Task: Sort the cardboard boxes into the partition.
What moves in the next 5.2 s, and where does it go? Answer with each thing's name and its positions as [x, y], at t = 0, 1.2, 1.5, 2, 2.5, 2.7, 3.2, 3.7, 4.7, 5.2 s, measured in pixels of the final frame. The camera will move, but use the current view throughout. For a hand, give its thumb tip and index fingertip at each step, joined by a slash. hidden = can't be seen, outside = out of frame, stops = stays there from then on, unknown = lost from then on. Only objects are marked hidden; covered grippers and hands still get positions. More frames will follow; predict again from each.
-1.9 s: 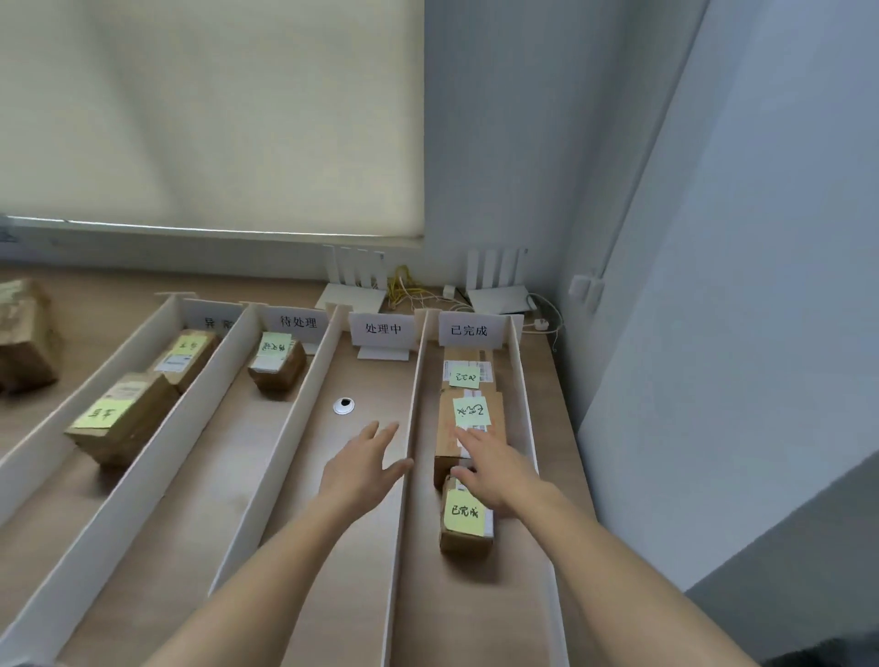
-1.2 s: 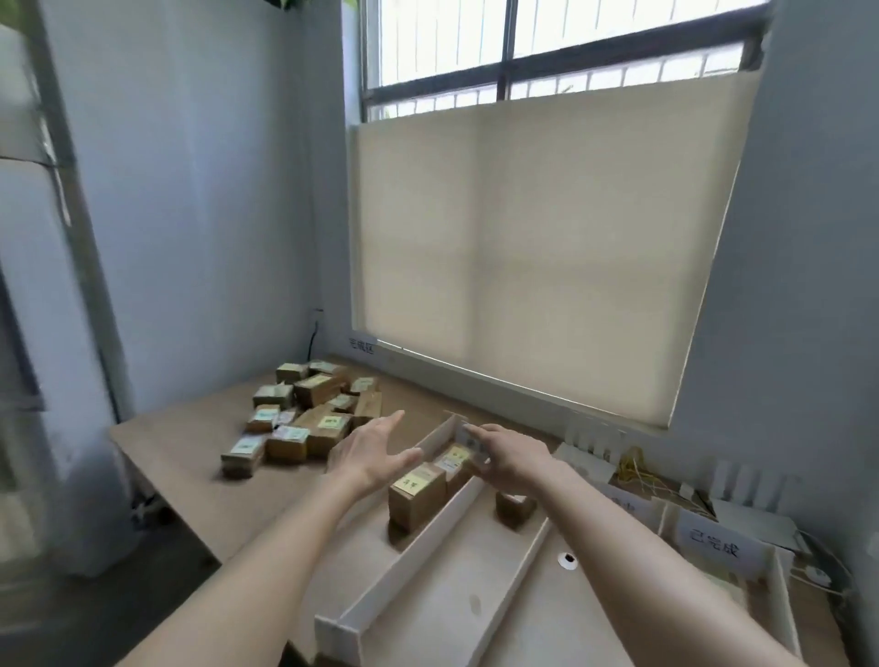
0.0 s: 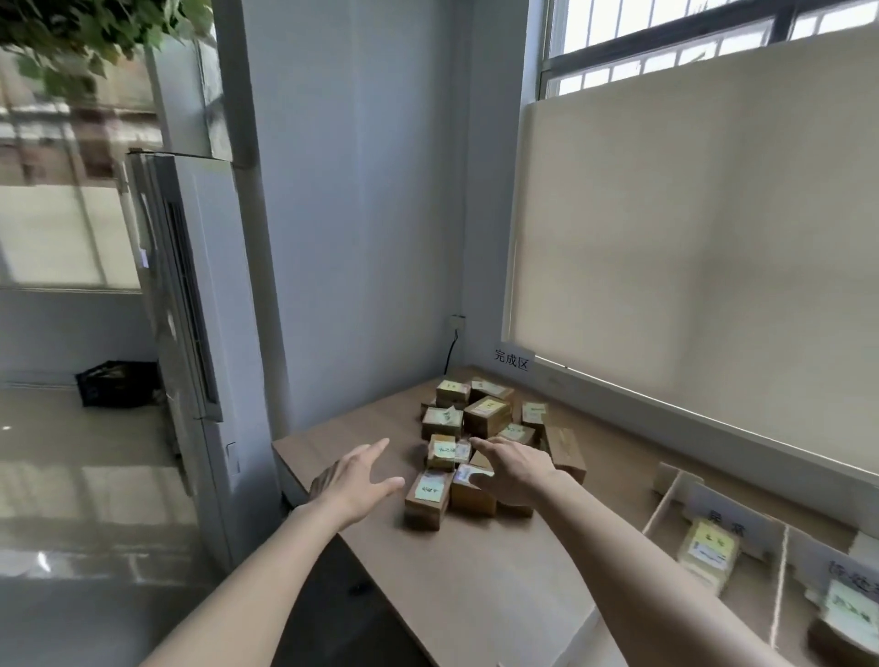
small cardboard box with orange tape and green note: [448, 452] [448, 452] [445, 453] [449, 470] [447, 464] [445, 446] [464, 408] [557, 400] outside outside
left hand: [404, 477]/[386, 433] [410, 407]/[411, 393] [421, 427]/[424, 414] [437, 450]/[436, 434] [436, 448]/[436, 431] [432, 436]/[432, 416] [430, 408]/[440, 378] [501, 410]/[524, 370] outside outside
right hand: [469, 473]/[468, 431] [439, 417]/[447, 401] [441, 433]/[448, 419] [443, 453]/[449, 439] [443, 456]/[450, 435] [440, 439]/[447, 417] [436, 411]/[453, 383] [518, 422]/[554, 380] outside outside

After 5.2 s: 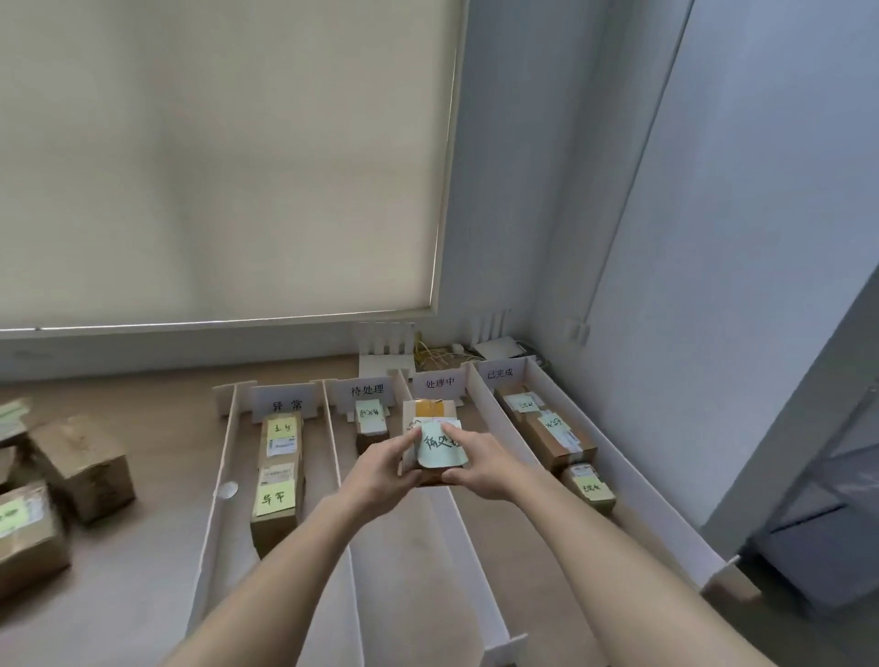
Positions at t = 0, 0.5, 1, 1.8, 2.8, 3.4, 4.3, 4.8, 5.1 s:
small cardboard box with orange tape and green note: [433, 439] [398, 485] [392, 491] [378, 464] stops
left hand: [425, 473]/[416, 425] [396, 509]/[385, 472] [392, 515]/[381, 488] [376, 483]/[368, 460] [361, 433]/[350, 413] outside outside outside outside
right hand: [443, 473]/[446, 418] [408, 511]/[406, 470] [403, 511]/[400, 482] [389, 480]/[385, 455] [380, 439]/[375, 418] outside outside outside outside

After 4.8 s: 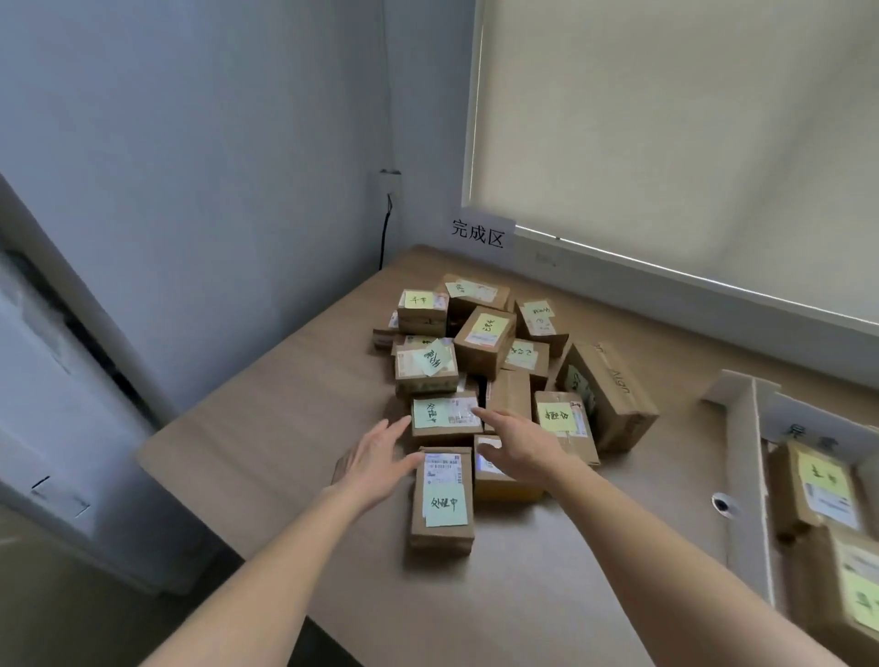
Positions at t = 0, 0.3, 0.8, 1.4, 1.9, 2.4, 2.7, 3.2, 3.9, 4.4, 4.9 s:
long brown cardboard box with green 处理中 note: [442, 498] [446, 498] [447, 502] [432, 460] [542, 355] outside hidden hidden hidden hidden outside
left hand: [423, 450]/[407, 409] [429, 505]/[424, 466] [438, 539]/[429, 486] [426, 500]/[415, 446] [523, 433]/[517, 334] outside unknown
right hand: [477, 442]/[471, 401] [470, 498]/[470, 463] [458, 538]/[460, 486] [455, 502]/[451, 445] [584, 461]/[582, 350] unknown

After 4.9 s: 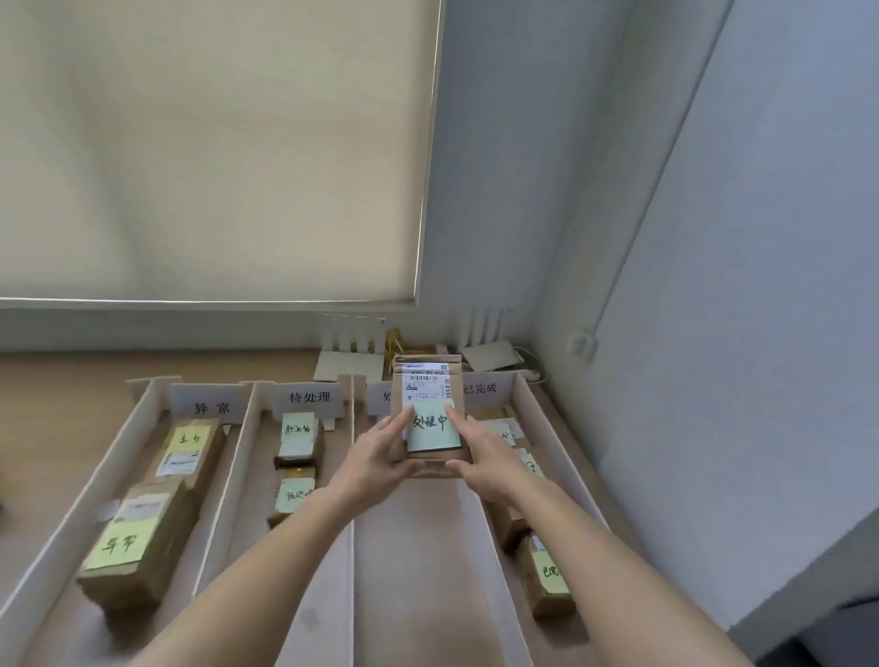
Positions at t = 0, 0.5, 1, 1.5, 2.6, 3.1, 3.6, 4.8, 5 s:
long brown cardboard box with green 处理中 note: [429, 411] [409, 466] [405, 457] [402, 439] stops
left hand: [420, 464]/[409, 402] [412, 502]/[398, 462] [404, 485]/[393, 453] [401, 463]/[391, 434] [394, 424]/[388, 397] [353, 344]/[338, 307] outside unknown
right hand: [448, 463]/[451, 403] [425, 501]/[423, 459] [417, 483]/[417, 451] [414, 464]/[414, 434] [422, 431]/[423, 402] [385, 355]/[381, 314] outside unknown

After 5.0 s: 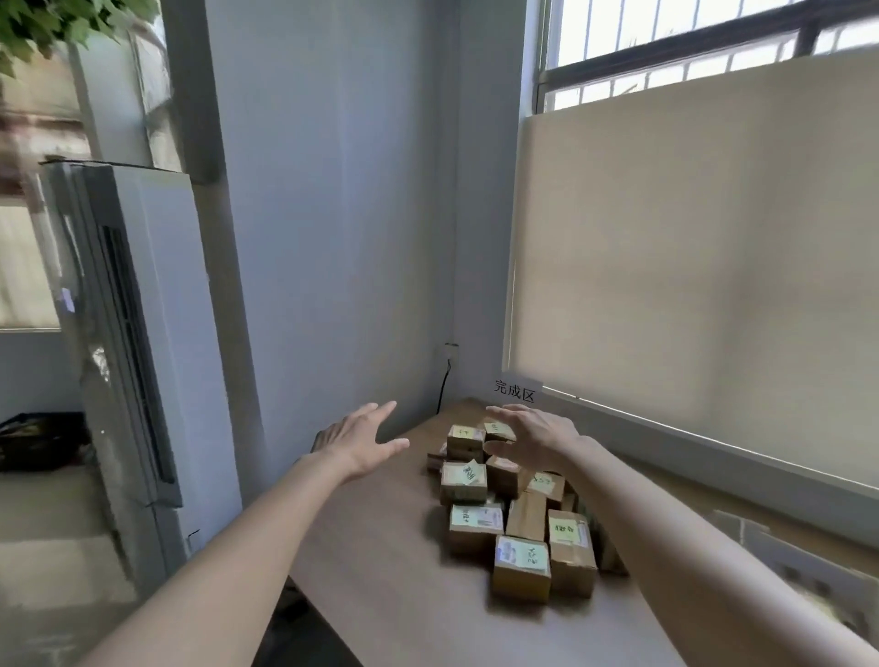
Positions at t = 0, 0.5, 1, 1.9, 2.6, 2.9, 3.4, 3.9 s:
pale cardboard box with tilted green 待处理 note: [463, 481] [463, 481] [463, 481] [466, 481] [459, 483] [466, 451] [524, 396] [669, 531]
left hand: [408, 439]/[392, 397] [421, 389]/[415, 367] [434, 399]/[436, 385] [447, 472]/[456, 460] [438, 482]/[452, 459] [444, 453]/[456, 429] [490, 405]/[506, 370] [586, 545]/[627, 488]
right hand: [484, 442]/[483, 402] [468, 395]/[474, 370] [461, 408]/[474, 394] [455, 481]/[476, 474] [443, 492]/[470, 467] [450, 462]/[476, 434] [502, 418]/[535, 378] [606, 571]/[698, 515]

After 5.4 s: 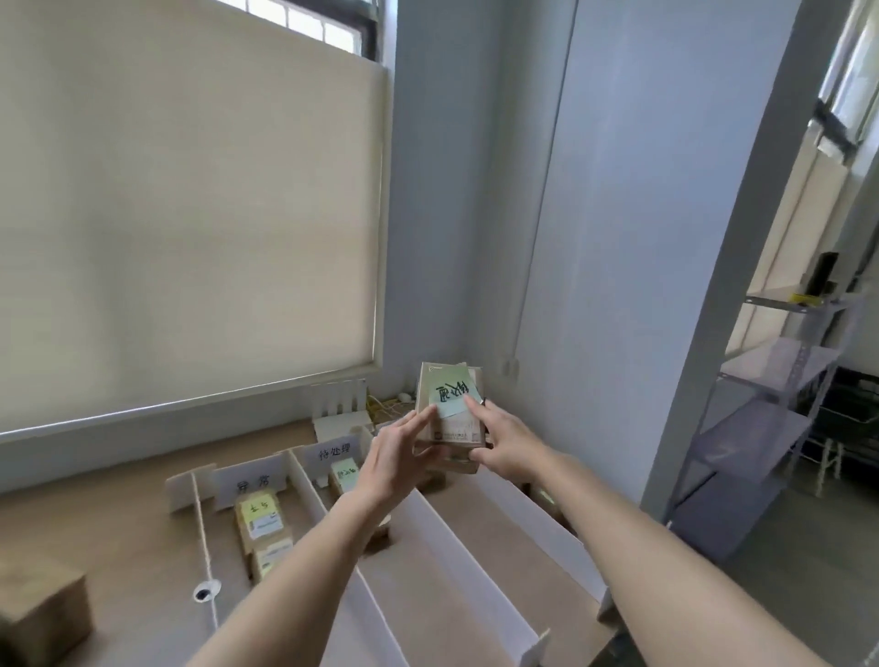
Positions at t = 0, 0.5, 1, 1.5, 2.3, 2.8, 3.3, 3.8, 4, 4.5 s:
pale cardboard box with tilted green 待处理 note: [449, 410] [423, 421] [420, 517] [409, 560] [389, 540] [389, 537] [409, 523] [409, 523] hidden hidden
left hand: [445, 451]/[434, 401] [425, 451]/[404, 417] [429, 542]/[405, 514] [420, 580]/[397, 558] [396, 561]/[378, 539] [398, 557]/[375, 535] [378, 486]/[353, 463] [227, 468]/[157, 432] outside unknown
right hand: [475, 454]/[468, 393] [443, 452]/[421, 409] [445, 536]/[420, 503] [434, 581]/[411, 549] [413, 559]/[391, 531] [414, 556]/[393, 527] [396, 483]/[377, 457] [280, 446]/[239, 411] [108, 508]/[30, 458] unknown

